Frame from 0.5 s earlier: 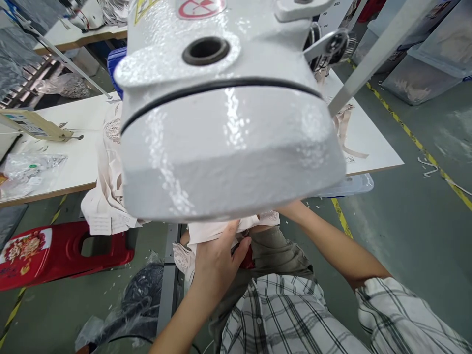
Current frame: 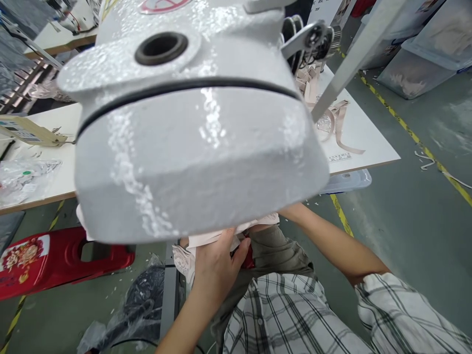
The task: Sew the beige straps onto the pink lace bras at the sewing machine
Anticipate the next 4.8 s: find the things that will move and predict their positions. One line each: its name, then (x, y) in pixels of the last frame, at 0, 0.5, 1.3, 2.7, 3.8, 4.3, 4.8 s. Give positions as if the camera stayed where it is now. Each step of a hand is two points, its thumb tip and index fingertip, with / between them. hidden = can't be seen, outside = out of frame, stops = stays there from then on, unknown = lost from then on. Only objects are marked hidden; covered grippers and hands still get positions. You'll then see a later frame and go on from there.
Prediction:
pink lace bra: (225, 231) (222, 231) (225, 226) (265, 222) (260, 255) (270, 206) (253, 210)
left hand: (243, 236)/(237, 209) (241, 236)/(235, 212) (242, 235)/(239, 212) (255, 271)/(261, 253) unknown

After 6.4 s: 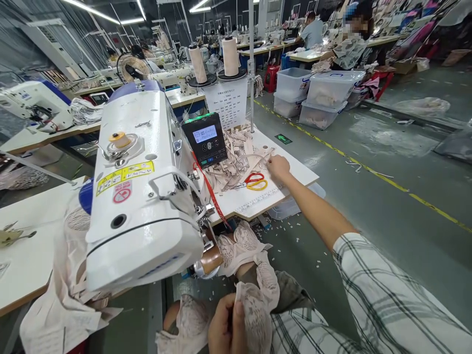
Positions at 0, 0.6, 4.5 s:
pink lace bra: (254, 310) (245, 278) (223, 297)
beige strap: (260, 163) (237, 269) hidden
left hand: (237, 304)/(245, 304) (246, 286)/(248, 299) (207, 275)/(213, 265)
right hand: (265, 162)/(266, 163) (236, 246)/(237, 261) unknown

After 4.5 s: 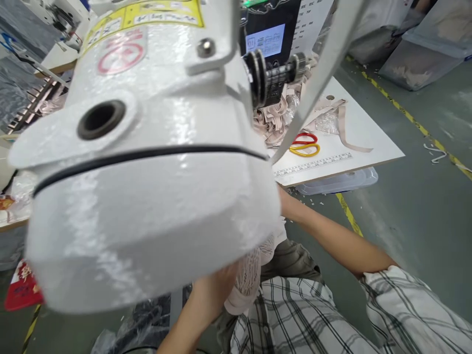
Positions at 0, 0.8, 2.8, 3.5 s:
pink lace bra: (254, 265) (249, 248) (254, 239) (247, 244)
left hand: (236, 237)/(242, 226) (226, 239)/(227, 233) (247, 241)/(241, 221) (221, 228)/(222, 240)

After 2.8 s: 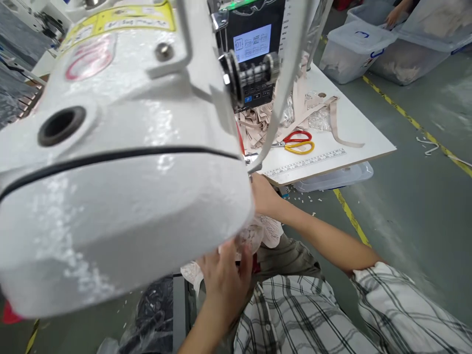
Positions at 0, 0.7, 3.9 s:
pink lace bra: (251, 238) (245, 244) (274, 278)
left hand: (243, 241)/(236, 221) (218, 229)/(220, 241) (268, 277)/(269, 270)

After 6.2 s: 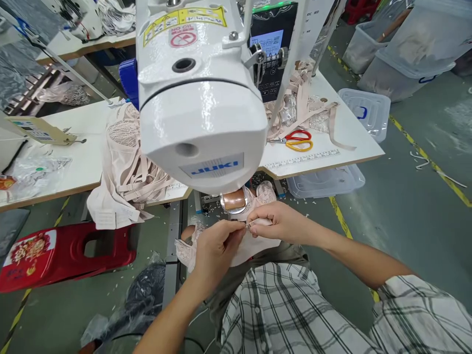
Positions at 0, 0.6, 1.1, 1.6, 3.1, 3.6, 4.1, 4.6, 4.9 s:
pink lace bra: (249, 243) (251, 228) (243, 221) (241, 221) (252, 214) (252, 214) (262, 232) (251, 239) (247, 243)
beige strap: (254, 223) (241, 202) (238, 201) (241, 203) hidden hidden hidden (229, 219) (228, 226)
left hand: (241, 228)/(246, 228) (232, 214)/(233, 210) (220, 213)/(231, 204) (222, 211)/(233, 203) (227, 210)/(232, 198) (220, 211)/(216, 206) unknown
right hand: (252, 229)/(249, 235) (242, 206)/(244, 212) (238, 200)/(233, 197) (246, 206)/(243, 188) (245, 189)/(235, 177) (247, 192)/(245, 185) (211, 273)/(210, 251) (223, 230)/(225, 230) (232, 237)/(234, 238)

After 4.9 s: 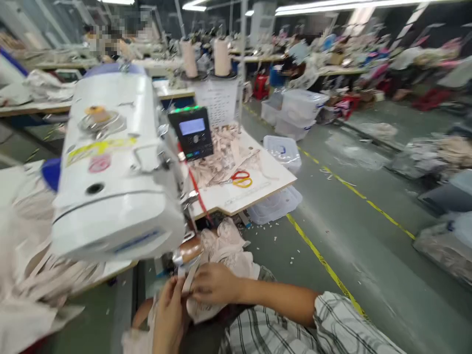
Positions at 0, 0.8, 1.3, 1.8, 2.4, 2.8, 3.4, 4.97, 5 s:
pink lace bra: (210, 295) (207, 292) (223, 278) (207, 290) (201, 294) (199, 292) (206, 284) (208, 254) (208, 254)
beige strap: (188, 280) (193, 272) (201, 267) (193, 276) (190, 275) (189, 275) (188, 271) hidden hidden
red and yellow scissors: (239, 179) (239, 179) (238, 181) (239, 276) (229, 286) (218, 287) (242, 223) hidden hidden
left hand: (186, 271)/(184, 276) (186, 278)/(193, 288) (196, 273)/(199, 281) (187, 272)/(195, 278) (183, 276)/(186, 292) (184, 278)/(190, 288) (173, 281)/(180, 275) (183, 257)/(190, 257) (183, 257)/(190, 257)
right hand: (194, 293)/(196, 293) (192, 283)/(187, 288) (239, 180)/(235, 176) (244, 279)/(236, 265) (229, 290)/(223, 276) (218, 292)/(211, 277) (237, 224)/(237, 217) unknown

